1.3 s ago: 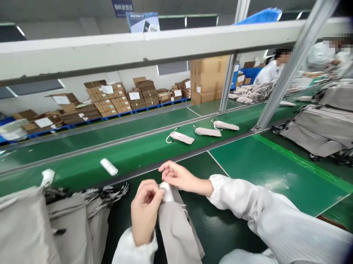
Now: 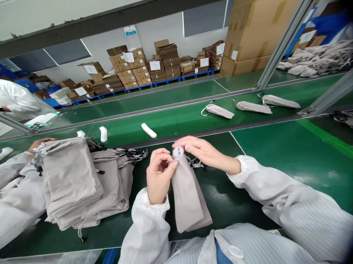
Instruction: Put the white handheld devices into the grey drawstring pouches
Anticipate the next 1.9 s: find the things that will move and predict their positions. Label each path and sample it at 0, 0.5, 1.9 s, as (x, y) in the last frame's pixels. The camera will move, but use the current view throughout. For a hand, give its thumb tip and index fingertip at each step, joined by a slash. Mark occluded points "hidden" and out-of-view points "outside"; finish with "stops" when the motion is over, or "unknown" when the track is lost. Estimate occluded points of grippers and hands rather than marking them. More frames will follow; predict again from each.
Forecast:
white handheld device: (149, 131) (149, 131) (183, 148)
grey drawstring pouch: (186, 195) (194, 162) (225, 110)
left hand: (178, 163)/(174, 166) (161, 158)/(156, 155) (180, 167)/(176, 170)
right hand: (184, 148)/(175, 146) (210, 117)/(214, 120) (180, 152)/(179, 136)

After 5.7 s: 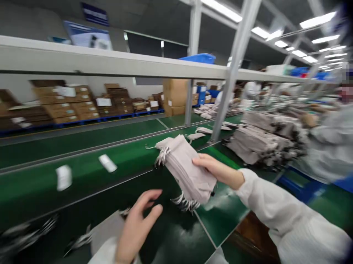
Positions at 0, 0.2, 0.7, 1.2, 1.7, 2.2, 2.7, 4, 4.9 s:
white handheld device: (64, 177) (64, 177) (64, 177) (64, 177) (64, 177) (64, 177) (64, 177) (81, 235) (112, 186)
bundle of grey pouches: (186, 170) (132, 209) (106, 227) (106, 227) (122, 222) outside outside outside outside
left hand: (165, 208)/(162, 198) (155, 207)/(154, 195) (146, 223)/(147, 209) unknown
right hand: (190, 162)/(186, 163) (154, 198)/(149, 178) (139, 204)/(116, 212) (147, 202)/(140, 215) (151, 201)/(144, 213) (135, 206)/(123, 202) (109, 217)/(103, 213) (110, 221)/(99, 223) (114, 183)/(113, 168)

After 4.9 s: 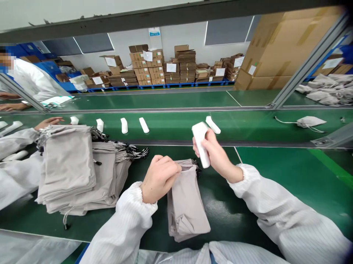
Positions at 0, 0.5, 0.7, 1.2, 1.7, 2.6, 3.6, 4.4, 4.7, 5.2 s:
white handheld device: (144, 125) (144, 125) (144, 125) (144, 125) (144, 125) (144, 125) (144, 125) (197, 127) (182, 154) hidden
grey drawstring pouch: (189, 199) (186, 196) (187, 184) (276, 99) (322, 105) stops
grey drawstring pouch: hidden hidden hidden (188, 193) (187, 197) (185, 208) (229, 133) (309, 116) stops
grey drawstring pouch: hidden hidden hidden hidden hidden hidden (187, 197) (187, 196) (185, 194) (215, 145)
left hand: (178, 169)/(180, 176) (182, 159)/(178, 163) (169, 152)/(164, 153) (169, 169)/(174, 173) (170, 169)/(173, 180) (177, 156)/(172, 160) (173, 166)/(173, 163) (178, 170)/(177, 176) (177, 160)/(176, 164) (173, 162)/(172, 155)
right hand: (198, 141)/(196, 127) (191, 155)/(183, 162) (210, 151)/(212, 153) (242, 108)/(241, 102) unknown

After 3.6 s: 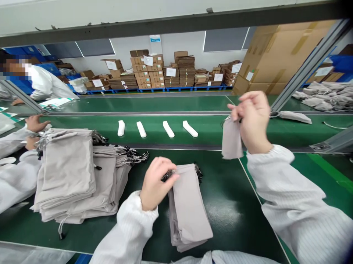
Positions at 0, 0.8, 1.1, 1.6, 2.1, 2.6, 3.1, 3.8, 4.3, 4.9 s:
white handheld device: (190, 128) (201, 132) (187, 159) hidden hidden hidden hidden hidden hidden hidden
white handheld device: (168, 129) (168, 129) (168, 129) (168, 129) (192, 126) (199, 140) hidden hidden hidden hidden
white handheld device: (141, 129) (141, 129) (141, 129) (141, 129) (141, 129) (141, 129) (141, 129) (185, 124) (200, 148) hidden
grey drawstring pouch: (232, 138) (323, 124) stops
grey drawstring pouch: (191, 204) (192, 203) (190, 201) (219, 150) (314, 131) stops
grey drawstring pouch: hidden hidden hidden (192, 203) (192, 202) (194, 205) (204, 188) (259, 128) stops
grey drawstring pouch: hidden hidden hidden hidden hidden hidden hidden (191, 193) (196, 205) (221, 149)
left hand: (176, 171)/(176, 168) (181, 175)/(181, 182) (181, 165)/(180, 169) (176, 167)/(176, 160) (173, 170)/(178, 175) (183, 174)/(182, 179) (171, 163)/(165, 160) (176, 168)/(177, 172) (187, 171)/(182, 177) (177, 170)/(178, 162)
right hand: (236, 103)/(238, 100) (195, 134)/(207, 111) (195, 158)/(188, 152) (251, 116)/(254, 116) (195, 133)/(193, 125) (194, 146)/(205, 118) (229, 144)/(232, 146) (185, 129)/(185, 124) (198, 148)/(205, 125) (243, 112)/(246, 110)

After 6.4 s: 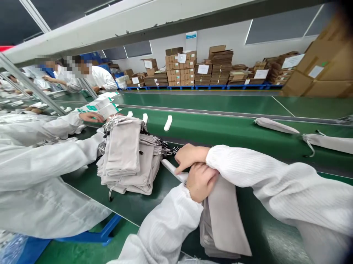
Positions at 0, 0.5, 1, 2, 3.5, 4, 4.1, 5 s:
white handheld device: (172, 169) (203, 142) (264, 167) hidden hidden hidden hidden hidden
grey drawstring pouch: (227, 214) (229, 212) (237, 216) outside stops
grey drawstring pouch: hidden hidden hidden (228, 209) (240, 212) (241, 214) (242, 214) (263, 193)
left hand: (216, 174)/(218, 176) (218, 175)/(220, 178) (235, 176)/(231, 178) (211, 169)/(214, 170) (215, 171)/(215, 174) (214, 172)/(214, 177) (214, 170)/(211, 174) (204, 165)/(202, 164)
right hand: (175, 174)/(186, 167) (205, 139)/(204, 140) (239, 152)/(227, 149) (213, 123)/(212, 120) (235, 175)/(238, 182) (238, 177)/(241, 184) (238, 177)/(240, 182) (309, 145)/(310, 148)

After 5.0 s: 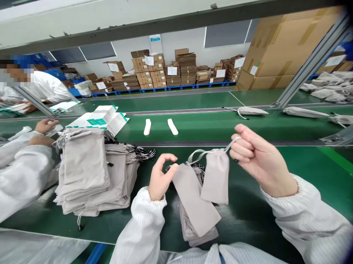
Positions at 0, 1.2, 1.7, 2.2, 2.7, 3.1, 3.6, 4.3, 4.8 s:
white handheld device: (173, 126) (191, 134) hidden hidden hidden hidden hidden hidden hidden
white handheld device: (147, 127) (147, 127) (147, 127) (147, 127) (175, 122) (197, 132) hidden hidden hidden
bundle of grey pouches: (196, 213) (196, 213) (196, 213) (196, 213) (196, 213) (196, 213) (196, 213) (199, 208) (208, 201)
grey drawstring pouch: (216, 176) (258, 114) stops
grey drawstring pouch: (196, 199) (200, 199) (195, 191) (230, 141) (224, 113) stops
grey drawstring pouch: hidden hidden hidden (187, 193) (188, 195) (191, 193) (198, 174) (233, 125) (233, 125)
grey drawstring pouch: hidden hidden hidden hidden hidden hidden hidden (196, 162) (201, 182)
left hand: (176, 164)/(174, 164) (183, 174)/(182, 178) (187, 161)/(185, 165) (179, 164)/(179, 159) (176, 164)/(177, 167) (184, 164)/(183, 169) (166, 152)/(163, 150) (188, 173)/(191, 170) (188, 162)/(189, 161)
right hand: (241, 131)/(242, 133) (186, 138)/(196, 110) (204, 163)/(203, 168) (213, 109)/(211, 101) (176, 128)/(176, 122) (191, 133)/(203, 111) (224, 135)/(227, 136) (192, 150)/(193, 143) (198, 166)/(194, 153)

